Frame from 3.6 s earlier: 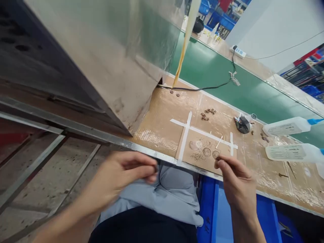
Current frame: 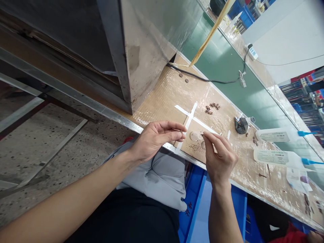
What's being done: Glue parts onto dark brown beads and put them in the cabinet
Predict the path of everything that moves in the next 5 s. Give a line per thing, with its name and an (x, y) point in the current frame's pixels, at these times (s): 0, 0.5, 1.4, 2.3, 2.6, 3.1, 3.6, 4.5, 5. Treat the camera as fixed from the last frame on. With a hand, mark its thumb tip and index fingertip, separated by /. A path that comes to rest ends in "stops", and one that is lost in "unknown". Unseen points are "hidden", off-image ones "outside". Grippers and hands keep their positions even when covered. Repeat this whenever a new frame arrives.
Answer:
small bronze stem part: (202, 135) (204, 133) (198, 142) (203, 137) (203, 138) (198, 137) (196, 135) stops
left hand: (185, 136)/(186, 130) (186, 135)/(186, 130) (186, 135)/(186, 130) (187, 136)/(188, 132) (189, 138)/(189, 132) (190, 137)/(188, 134) (191, 136)/(186, 133) (192, 136)/(188, 134) (194, 137)/(189, 135)
right hand: (208, 137)/(203, 135) (210, 136)/(204, 133) (204, 148)/(198, 144) (207, 142)/(207, 137) (207, 141)/(207, 138) (202, 140)/(203, 137) (200, 139)/(200, 135) (196, 139)/(197, 136) (196, 142)/(198, 138)

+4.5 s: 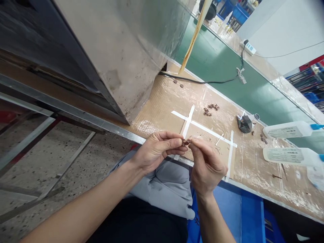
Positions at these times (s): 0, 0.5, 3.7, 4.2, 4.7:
right hand: (192, 144)/(191, 142) (193, 147)/(191, 144) (232, 170)/(235, 172) (232, 171)/(235, 173) (299, 221)/(282, 210)

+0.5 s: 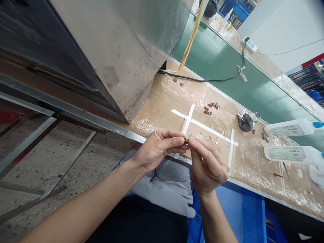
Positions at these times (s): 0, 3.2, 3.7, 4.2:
right hand: (192, 146)/(190, 142) (233, 169)/(236, 171) (233, 170)/(236, 172) (300, 220)/(283, 209)

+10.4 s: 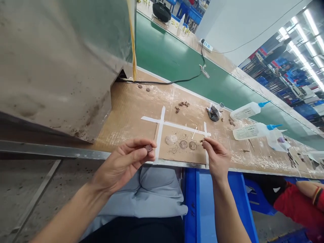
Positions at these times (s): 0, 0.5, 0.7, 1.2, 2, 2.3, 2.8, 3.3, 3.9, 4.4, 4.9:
small bronze stem part: (202, 141) (199, 143) (190, 139) (173, 140) (172, 140) (174, 138) (174, 137) (172, 136) (184, 135) (180, 150) (182, 142)
dark brown oval bead: (149, 148) (153, 141) (153, 143) (152, 143) (151, 144) (152, 143) (152, 144) (152, 143) (155, 142) (157, 143) (156, 145)
left hand: (148, 150)/(150, 142) (152, 145)/(154, 138) (154, 147)/(155, 139) (153, 146)/(154, 140) (152, 146)/(155, 139) (152, 146)/(155, 139) (153, 146)/(156, 140) (152, 145)/(156, 138) (155, 145)/(157, 138) stops
right hand: (205, 142)/(205, 139) (201, 144)/(201, 142) (194, 141)/(194, 137) (179, 140)/(174, 140) (177, 141)/(174, 140) (180, 139)/(176, 138) (180, 137)/(176, 137) (179, 137)/(173, 137) (191, 136)/(189, 134) (186, 152)/(180, 151) (186, 144)/(185, 141)

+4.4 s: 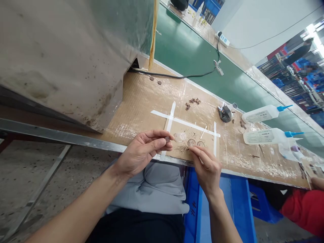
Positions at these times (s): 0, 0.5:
small bronze stem part: (189, 148) (194, 141)
right hand: (194, 152)/(189, 150) (198, 143)/(199, 140)

